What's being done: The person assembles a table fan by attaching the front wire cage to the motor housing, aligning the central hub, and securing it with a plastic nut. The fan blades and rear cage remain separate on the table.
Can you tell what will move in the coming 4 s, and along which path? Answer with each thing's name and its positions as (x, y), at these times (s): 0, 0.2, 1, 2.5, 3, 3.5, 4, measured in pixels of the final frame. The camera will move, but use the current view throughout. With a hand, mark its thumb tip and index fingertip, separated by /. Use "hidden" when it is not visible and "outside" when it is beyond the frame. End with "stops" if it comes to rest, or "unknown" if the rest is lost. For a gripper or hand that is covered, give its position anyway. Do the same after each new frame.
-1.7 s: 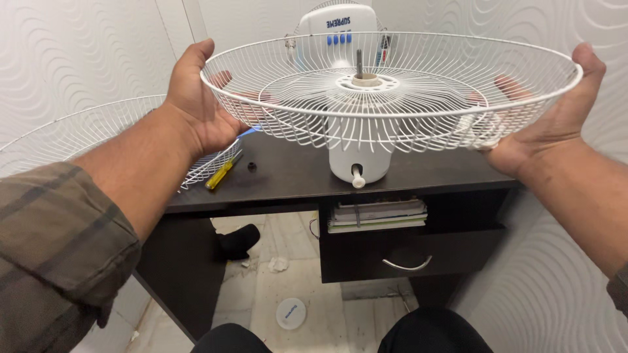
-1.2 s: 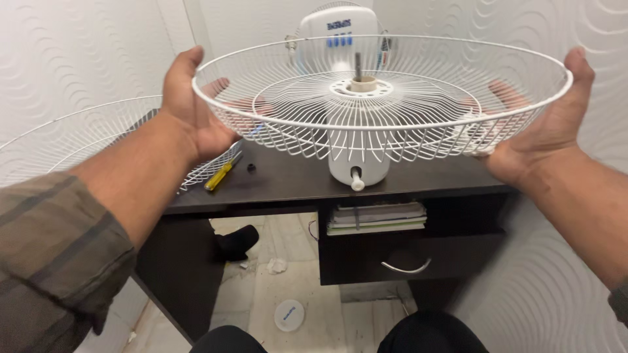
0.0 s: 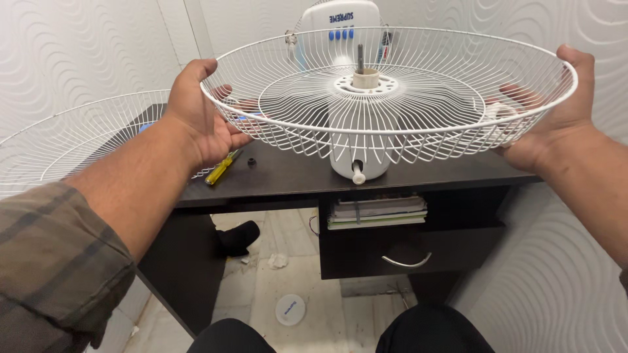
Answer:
white plastic lock nut: (501, 122) (499, 120) (523, 110) (461, 72) (426, 97) (426, 95) (418, 90)
left hand: (209, 62)/(244, 85) (200, 57)/(239, 86) (220, 65)/(217, 77) (300, 53)/(294, 46) (318, 130)/(319, 88) (324, 131)/(323, 94) (329, 131)/(321, 87)
right hand: (564, 46)/(487, 71) (575, 51)/(494, 66) (557, 42)/(529, 48) (463, 69)/(452, 56) (438, 110)/(437, 91) (433, 114)/(442, 95) (419, 109)/(431, 85)

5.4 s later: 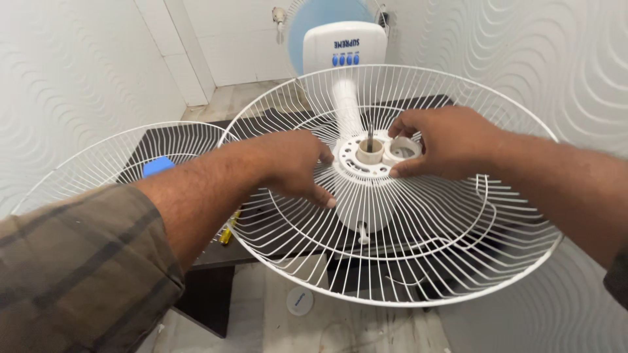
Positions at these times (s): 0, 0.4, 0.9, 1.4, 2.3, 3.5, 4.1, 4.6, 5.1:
white plastic lock nut: (403, 150) (406, 148) (399, 136) (388, 131) (370, 136) (374, 154) (373, 156) stops
left hand: (331, 207)/(325, 164) (344, 206)/(334, 164) (358, 186)/(346, 143) (326, 169)/(325, 125) (366, 172)/(368, 133) (362, 196)/(349, 149) (364, 196)/(357, 143) (363, 194)/(362, 155) (373, 179)/(352, 156)
right hand: (395, 178)/(397, 135) (398, 171)/(403, 134) (391, 156)/(398, 121) (380, 152)/(384, 112) (376, 153)/(365, 120) (387, 166)/(372, 138) (387, 163)/(384, 144) (387, 165)/(379, 139) (385, 181)/(382, 152)

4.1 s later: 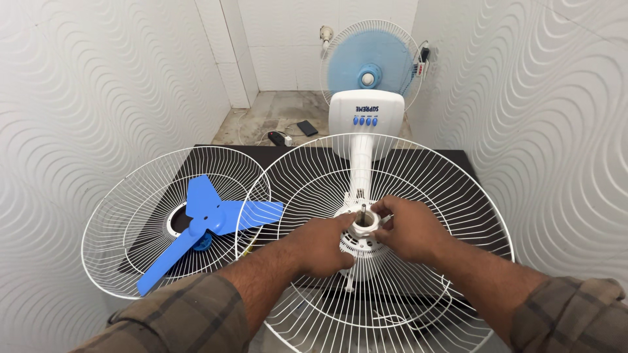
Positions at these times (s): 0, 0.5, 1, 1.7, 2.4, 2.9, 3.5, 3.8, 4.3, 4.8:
left hand: (348, 263)/(353, 212) (347, 261)/(355, 223) (358, 251)/(348, 220) (348, 233)/(349, 216) (334, 199)/(336, 203) (333, 186)/(329, 200) (334, 192)/(332, 203) (342, 201)/(348, 212) (341, 205)/(348, 214) (344, 206)/(352, 214)
right hand: (374, 233)/(376, 213) (373, 237)/(373, 208) (370, 249)/(374, 218) (366, 246)/(373, 221) (382, 217)/(384, 207) (380, 198)/(372, 215) (382, 175)/(369, 202) (380, 172)/(365, 202) (380, 181)/(362, 211) (378, 183)/(363, 210)

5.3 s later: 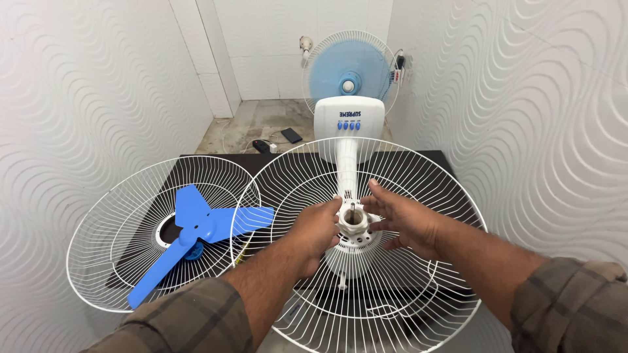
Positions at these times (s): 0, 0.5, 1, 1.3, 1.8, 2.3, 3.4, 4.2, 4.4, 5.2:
left hand: (335, 200)/(337, 207) (338, 198)/(340, 209) (336, 197)/(339, 207) (333, 194)/(338, 208) (334, 184)/(336, 196) (327, 177)/(329, 191) (331, 183)/(334, 204) (325, 179)/(323, 199) (335, 186)/(339, 202) (336, 192)/(335, 213)
right hand: (372, 176)/(365, 202) (371, 176)/(364, 201) (379, 173)/(368, 200) (377, 171)/(368, 196) (375, 170)/(371, 199) (383, 162)/(370, 191) (383, 164)/(372, 189) (379, 167)/(372, 194) (376, 175)/(366, 202) (378, 172)/(370, 194)

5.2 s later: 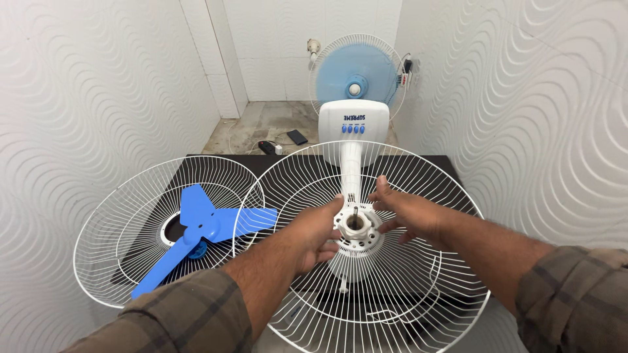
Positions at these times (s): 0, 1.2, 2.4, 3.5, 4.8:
left hand: (339, 194)/(338, 216) (328, 172)/(326, 191) (334, 193)/(340, 213) (322, 173)/(311, 183) (297, 221)/(284, 198)
right hand: (382, 176)/(373, 197) (383, 169)/(371, 200) (374, 184)/(366, 207) (405, 153)/(398, 175) (406, 220)/(415, 215)

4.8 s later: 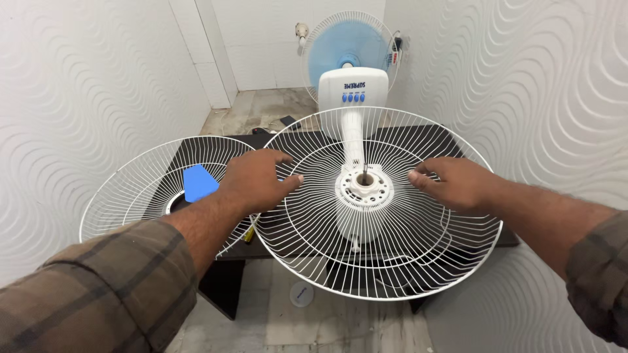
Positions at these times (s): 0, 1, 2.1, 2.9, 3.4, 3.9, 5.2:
white wire fan cage: (371, 198) (376, 201) (358, 176) (349, 184) (350, 191) stops
white plastic lock nut: (365, 182) (365, 182) (367, 166) (358, 171) (357, 175) (354, 171) (352, 169)
white table fan body with motor and base: (353, 143) (353, 143) (378, 130) (407, 146) (408, 150) (413, 154) (406, 155)
left hand: (302, 182)/(287, 163) (265, 188)/(275, 194) (291, 206)/(280, 164) (252, 156)/(256, 144) (295, 237)/(273, 197) (270, 210)/(267, 187) (299, 218)/(305, 205)
right hand: (412, 176)/(420, 175) (480, 158)/(472, 176) (457, 219)/(450, 221) (448, 191)/(445, 189) (446, 193)/(446, 185) (436, 198)/(440, 188) (436, 196)/(440, 187)

